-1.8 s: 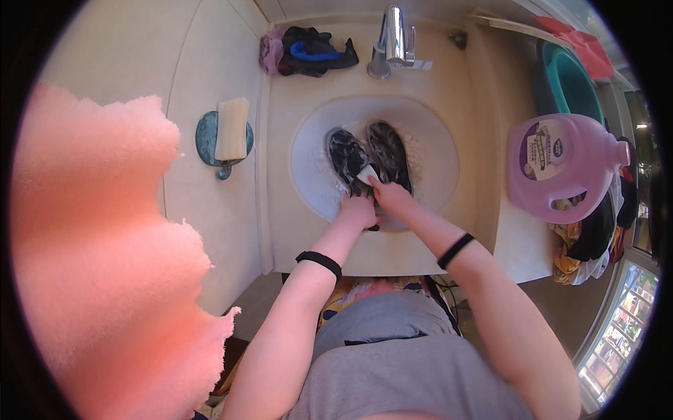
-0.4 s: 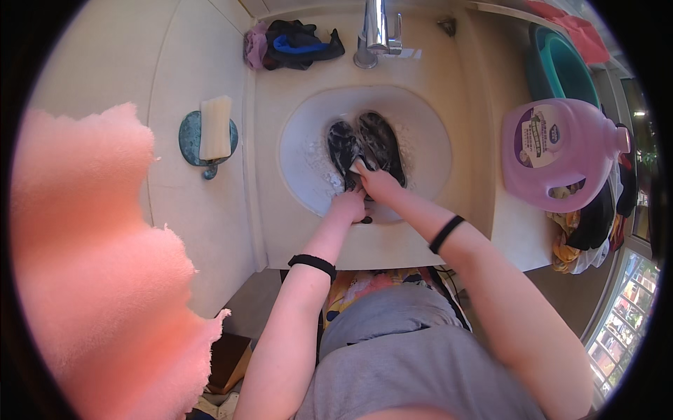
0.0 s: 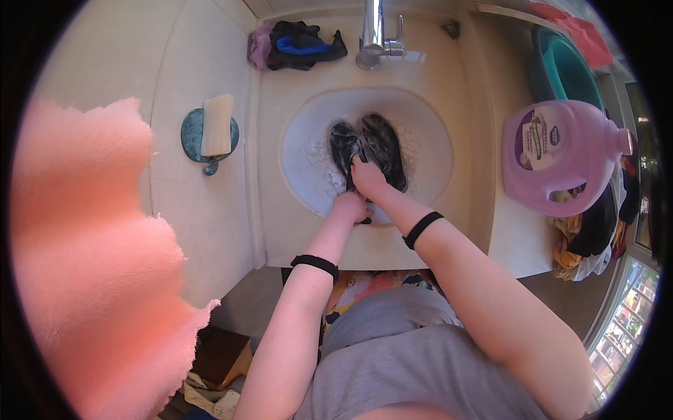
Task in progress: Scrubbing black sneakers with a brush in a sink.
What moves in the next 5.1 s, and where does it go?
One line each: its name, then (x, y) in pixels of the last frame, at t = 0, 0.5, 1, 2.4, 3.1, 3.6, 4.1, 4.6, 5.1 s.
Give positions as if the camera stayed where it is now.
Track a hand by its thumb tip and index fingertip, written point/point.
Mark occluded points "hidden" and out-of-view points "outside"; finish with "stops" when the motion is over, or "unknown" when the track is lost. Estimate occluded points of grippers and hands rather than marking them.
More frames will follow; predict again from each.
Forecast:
white scrub brush: (355, 162) (349, 166) (350, 167) (356, 165) (362, 193) (363, 192) (381, 191) (381, 175) (396, 158)
black sneaker: (345, 152) (342, 155) (338, 154) (341, 153) (349, 181) (352, 177) (363, 176) (377, 172) (373, 170)
left hand: (370, 210)/(364, 188) (362, 210)/(358, 189) (357, 212)/(355, 194) (361, 212)/(362, 188) (332, 161)/(339, 143) (323, 165)/(326, 141) (334, 161)/(341, 148) (351, 190)/(345, 164) (364, 195)/(362, 181)
right hand: (355, 163)/(355, 153) (353, 171)/(349, 164) (356, 177)/(351, 164) (363, 175)/(360, 163) (377, 203)/(368, 192) (375, 203)/(367, 192) (399, 196)/(392, 188) (391, 189)/(384, 181) (401, 179)/(398, 168)

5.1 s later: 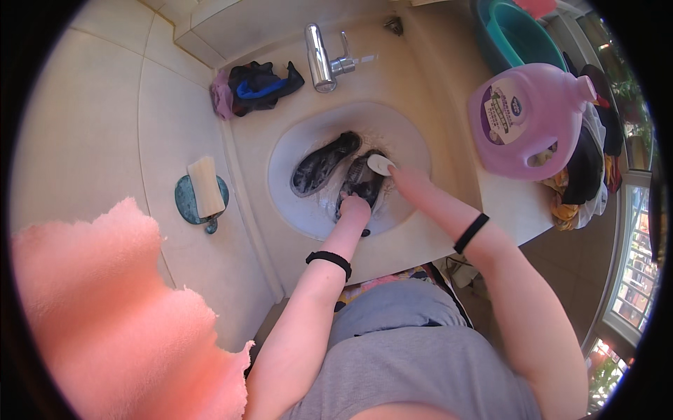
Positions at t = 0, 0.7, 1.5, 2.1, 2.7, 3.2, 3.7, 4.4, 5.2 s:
white scrub brush: (381, 165) (372, 174) (380, 168) (362, 179) (355, 165) (357, 177) (366, 174) (363, 188) (351, 170)
black sneaker: (362, 183) (362, 180) (357, 197) stops
black sneaker: (324, 164) (324, 164) (331, 157) (339, 162) (328, 177) (327, 182) (333, 168) stops
left hand: (361, 207)/(355, 193) (358, 207)/(355, 199) (324, 182)/(320, 163) (330, 190)/(327, 174) (339, 191)/(338, 190) (333, 176)/(329, 177) (338, 172)/(343, 169) (341, 161)/(343, 156) (375, 207)/(373, 188)
right hand: (390, 183)/(386, 174) (389, 186)/(386, 177) (392, 179)/(392, 169) (377, 186)/(374, 179) (373, 168)/(363, 163) (376, 183)/(367, 177) (394, 179)/(381, 171) (384, 192)/(375, 185) (353, 167)/(350, 163)

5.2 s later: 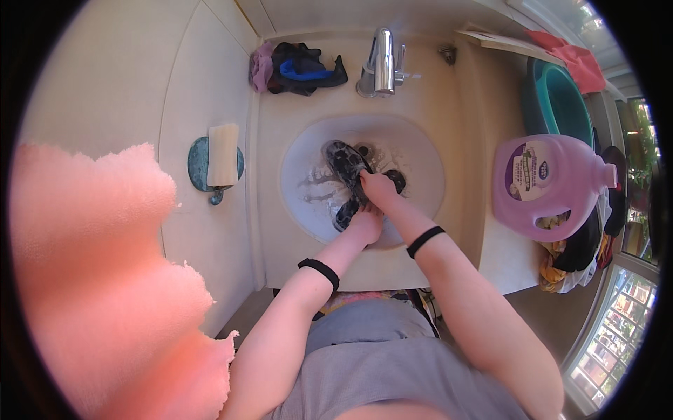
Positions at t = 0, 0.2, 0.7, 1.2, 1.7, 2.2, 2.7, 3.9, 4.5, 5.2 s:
white scrub brush: (364, 175) (380, 187) (378, 184) (379, 185) (383, 179) (408, 183) (413, 179) (368, 167) (377, 180) (373, 197)
black sneaker: (349, 170) (364, 172) (362, 172) (362, 171) (369, 170) (372, 175) (370, 178) (358, 212) (348, 194) (347, 184)
left hand: (376, 217)/(379, 199) (378, 225)/(382, 205) (375, 227)/(380, 206) (377, 222)/(381, 206) (379, 223)/(382, 208) (367, 181)/(360, 173) (365, 174)/(354, 167) (356, 205)/(354, 199) (355, 200)/(349, 187) (346, 185)/(346, 188)
right hand: (367, 173)/(365, 168) (387, 195)/(384, 186) (385, 190)/(382, 182) (390, 194)/(385, 183) (389, 185)/(386, 176) (418, 201)/(414, 189) (416, 201)/(418, 187) (378, 194)/(380, 175) (372, 210)/(385, 184) (363, 206)/(372, 184)

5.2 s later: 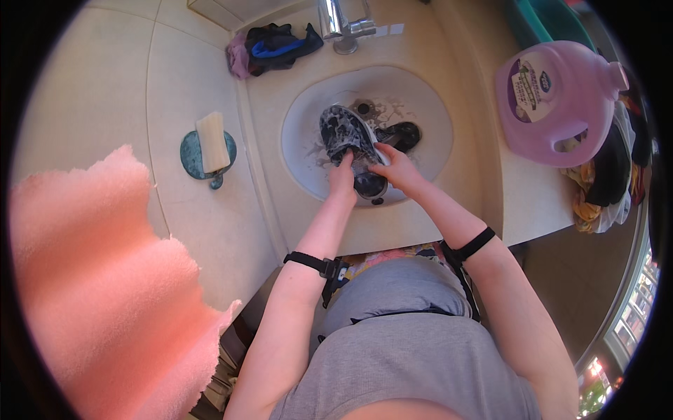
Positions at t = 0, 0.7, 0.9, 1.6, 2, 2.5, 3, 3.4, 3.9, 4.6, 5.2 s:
white scrub brush: (381, 154) (371, 159) (368, 149) (377, 139) (370, 155) (372, 142) (358, 153) (360, 150) (370, 164) (368, 145) (364, 156)
black sneaker: (352, 147) (348, 143) (350, 136) (362, 135) (367, 129) (366, 124) (351, 128) (349, 128) (355, 131) stops
left hand: (350, 148)/(353, 152) (372, 170)/(354, 145) (372, 166)/(358, 145) (368, 166)/(367, 165) (363, 171)/(356, 158) (365, 163)/(361, 152) (355, 166)/(351, 154) (355, 168)/(352, 156) (341, 171)/(340, 161) (362, 163)/(358, 152) (358, 166)/(355, 152)
right hand: (372, 165)/(378, 142) (386, 171)/(383, 164) (379, 163)/(376, 154) (383, 145)/(383, 134) (380, 167)/(379, 157) (378, 157)/(376, 146) (372, 171)/(368, 159) (374, 167)/(369, 154) (365, 182)/(358, 168) (381, 163)/(375, 150) (381, 175)/(374, 160)

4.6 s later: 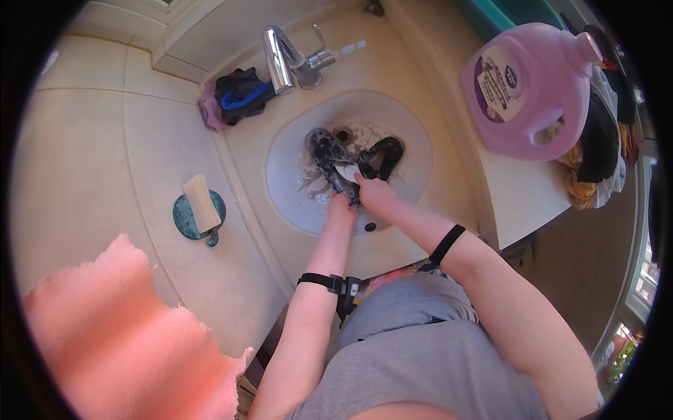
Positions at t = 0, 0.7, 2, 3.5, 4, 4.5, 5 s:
white scrub brush: (348, 173) (346, 185) (355, 169) (335, 188) (323, 182) (329, 196) (339, 189)
left hand: (346, 191)/(341, 180) (344, 194)/(339, 180) (352, 194)/(351, 184) (331, 195)/(328, 184) (327, 190)/(324, 183) (324, 200)/(316, 189) (330, 197)/(325, 188)
right hand: (364, 188)/(356, 176) (365, 200)/(357, 186) (373, 186)/(364, 174) (353, 210)/(343, 191) (348, 205)/(333, 189) (349, 208)/(340, 195) (359, 203)/(350, 190)

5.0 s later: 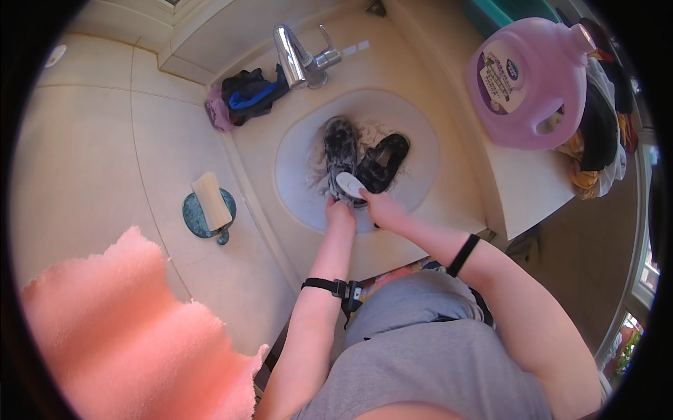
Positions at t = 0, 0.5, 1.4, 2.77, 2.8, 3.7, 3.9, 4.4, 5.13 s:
white scrub brush: (351, 186) (356, 170) (426, 155) (388, 125) (385, 124) (371, 157) (355, 177) (371, 165) (367, 168)
black sneaker: (383, 163) (383, 163) (396, 158) (375, 165) (377, 165) (374, 143) (360, 145) (368, 139) (375, 146)
left hand: (341, 194)/(336, 186) (335, 192)/(327, 183) (399, 145)/(403, 135) (330, 136)/(322, 135) (326, 139)/(319, 138) (346, 167)/(347, 164) (342, 172)/(339, 168) (357, 173)/(347, 160) (364, 180)/(357, 164)
right hand: (371, 200)/(362, 187) (375, 184)/(366, 170) (441, 184)/(438, 164) (409, 153)/(401, 132) (406, 152)/(398, 131) (375, 175)/(370, 160) (368, 189)/(360, 174) (382, 182)/(376, 167) (376, 194)/(372, 177)

